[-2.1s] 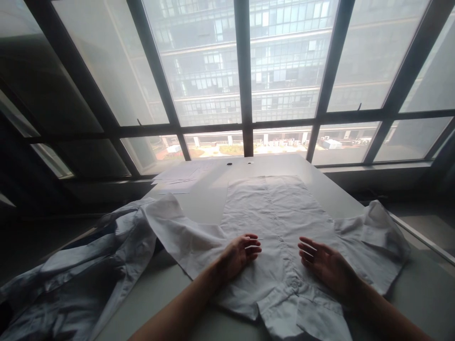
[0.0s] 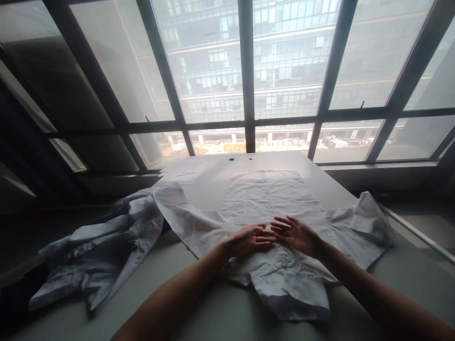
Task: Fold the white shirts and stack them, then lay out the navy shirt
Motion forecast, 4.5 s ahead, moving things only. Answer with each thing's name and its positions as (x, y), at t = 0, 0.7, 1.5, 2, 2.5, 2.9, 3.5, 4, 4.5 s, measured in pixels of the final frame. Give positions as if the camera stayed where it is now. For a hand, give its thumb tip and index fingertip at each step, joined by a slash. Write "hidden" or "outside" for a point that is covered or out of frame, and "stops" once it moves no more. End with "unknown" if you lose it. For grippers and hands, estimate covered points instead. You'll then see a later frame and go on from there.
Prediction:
left hand: (266, 233)/(272, 226) (264, 227)/(274, 222) (256, 219)/(259, 215) (256, 222)/(257, 217) (263, 222)/(265, 217) (262, 211)/(264, 209) (250, 190)/(252, 188) (256, 194)/(263, 189) (257, 194)/(264, 189)
right hand: (284, 217)/(275, 218) (286, 215)/(276, 211) (325, 203)/(316, 198) (308, 207)/(296, 205) (331, 206)/(316, 199) (329, 205)/(315, 200) (298, 191)/(291, 187) (299, 194)/(289, 190) (323, 189)/(315, 185)

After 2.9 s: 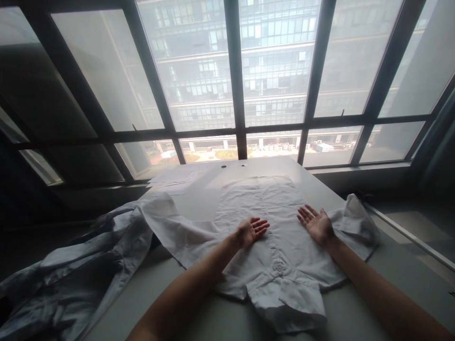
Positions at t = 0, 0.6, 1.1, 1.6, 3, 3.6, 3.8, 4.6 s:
left hand: (257, 219)/(259, 217) (244, 198)/(246, 196) (250, 201)/(257, 196) (251, 201)/(257, 196) (249, 202)/(253, 197) (255, 203)/(256, 199) (244, 201)/(244, 197) (222, 201)/(224, 195)
right hand: (320, 209)/(307, 204) (291, 196)/(284, 193) (292, 199)/(282, 195) (314, 193)/(306, 190) (311, 199)/(310, 192) (280, 199)/(272, 199) stops

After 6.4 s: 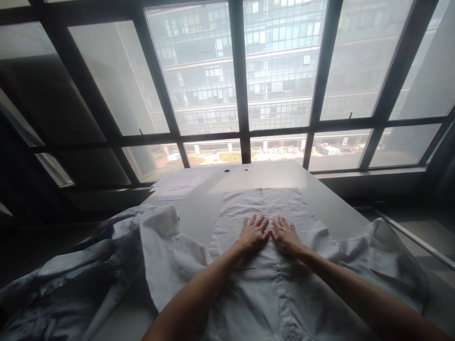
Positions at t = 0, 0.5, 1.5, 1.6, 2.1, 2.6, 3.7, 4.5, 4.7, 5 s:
right hand: (270, 230)/(271, 219) (285, 202)/(274, 203) (295, 197)/(283, 194) (309, 196)/(295, 191) (277, 198)/(275, 194) (305, 196)/(299, 195) (338, 218)/(326, 213) (282, 230)/(276, 224) (284, 210)/(273, 215) (325, 200)/(312, 198)

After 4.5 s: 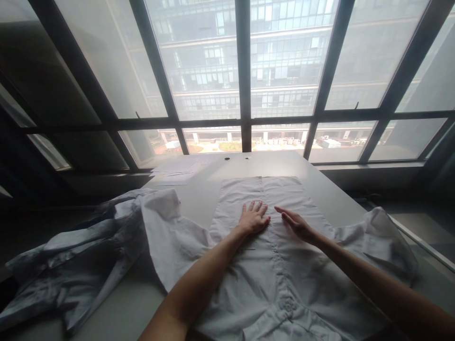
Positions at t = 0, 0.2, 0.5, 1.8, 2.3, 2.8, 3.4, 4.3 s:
left hand: (270, 218)/(268, 206) (269, 217)/(268, 206) (269, 217)/(267, 206) (234, 173)/(236, 174) (262, 198)/(261, 191) (262, 199)/(260, 192) (263, 199)/(261, 191) (269, 199)/(268, 187)
right hand: (281, 214)/(276, 209) (284, 196)/(273, 201) (324, 189)/(312, 187) (283, 188)/(276, 185) (279, 185)/(273, 184) (291, 171)/(292, 170) (297, 194)/(293, 194) (301, 225)/(298, 217)

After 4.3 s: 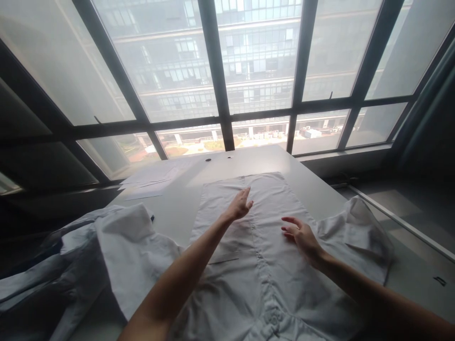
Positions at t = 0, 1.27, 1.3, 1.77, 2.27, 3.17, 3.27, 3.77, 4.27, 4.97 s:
left hand: (252, 201)/(251, 188) (275, 232)/(274, 218) (275, 232)/(275, 217) (275, 212)/(282, 218) (240, 193)/(241, 192) (215, 200)/(211, 197) (215, 201)/(211, 197) (216, 208)/(211, 200) (243, 209)/(244, 201) (243, 211)/(243, 202)
right hand: (285, 226)/(281, 218) (369, 208)/(371, 209) (369, 202)/(372, 202) (270, 252)/(265, 241) (327, 203)/(321, 201) (309, 219)/(304, 217) (309, 220)/(304, 217) (308, 223)/(304, 215) (294, 241)/(293, 222) (306, 233)/(309, 217)

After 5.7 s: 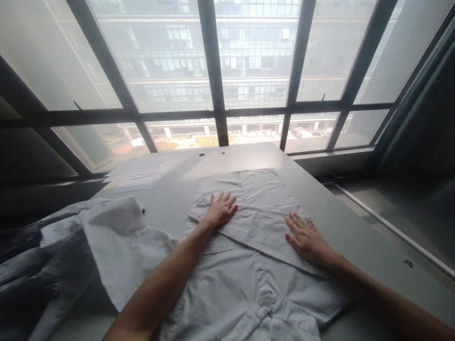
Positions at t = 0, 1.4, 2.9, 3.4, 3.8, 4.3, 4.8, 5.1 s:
left hand: (237, 206)/(237, 197) (233, 200)/(239, 200) (234, 201)/(239, 200) (234, 202)/(240, 202) (234, 203)/(241, 203) (235, 206)/(241, 206) (226, 191)/(232, 192) (203, 182)/(206, 181)
right hand: (286, 235)/(284, 218) (323, 205)/(312, 199) (302, 213)/(293, 207) (289, 201)/(273, 210) (268, 175)/(257, 179) (246, 170)/(238, 173) (254, 167)/(241, 172) (277, 169)/(266, 172)

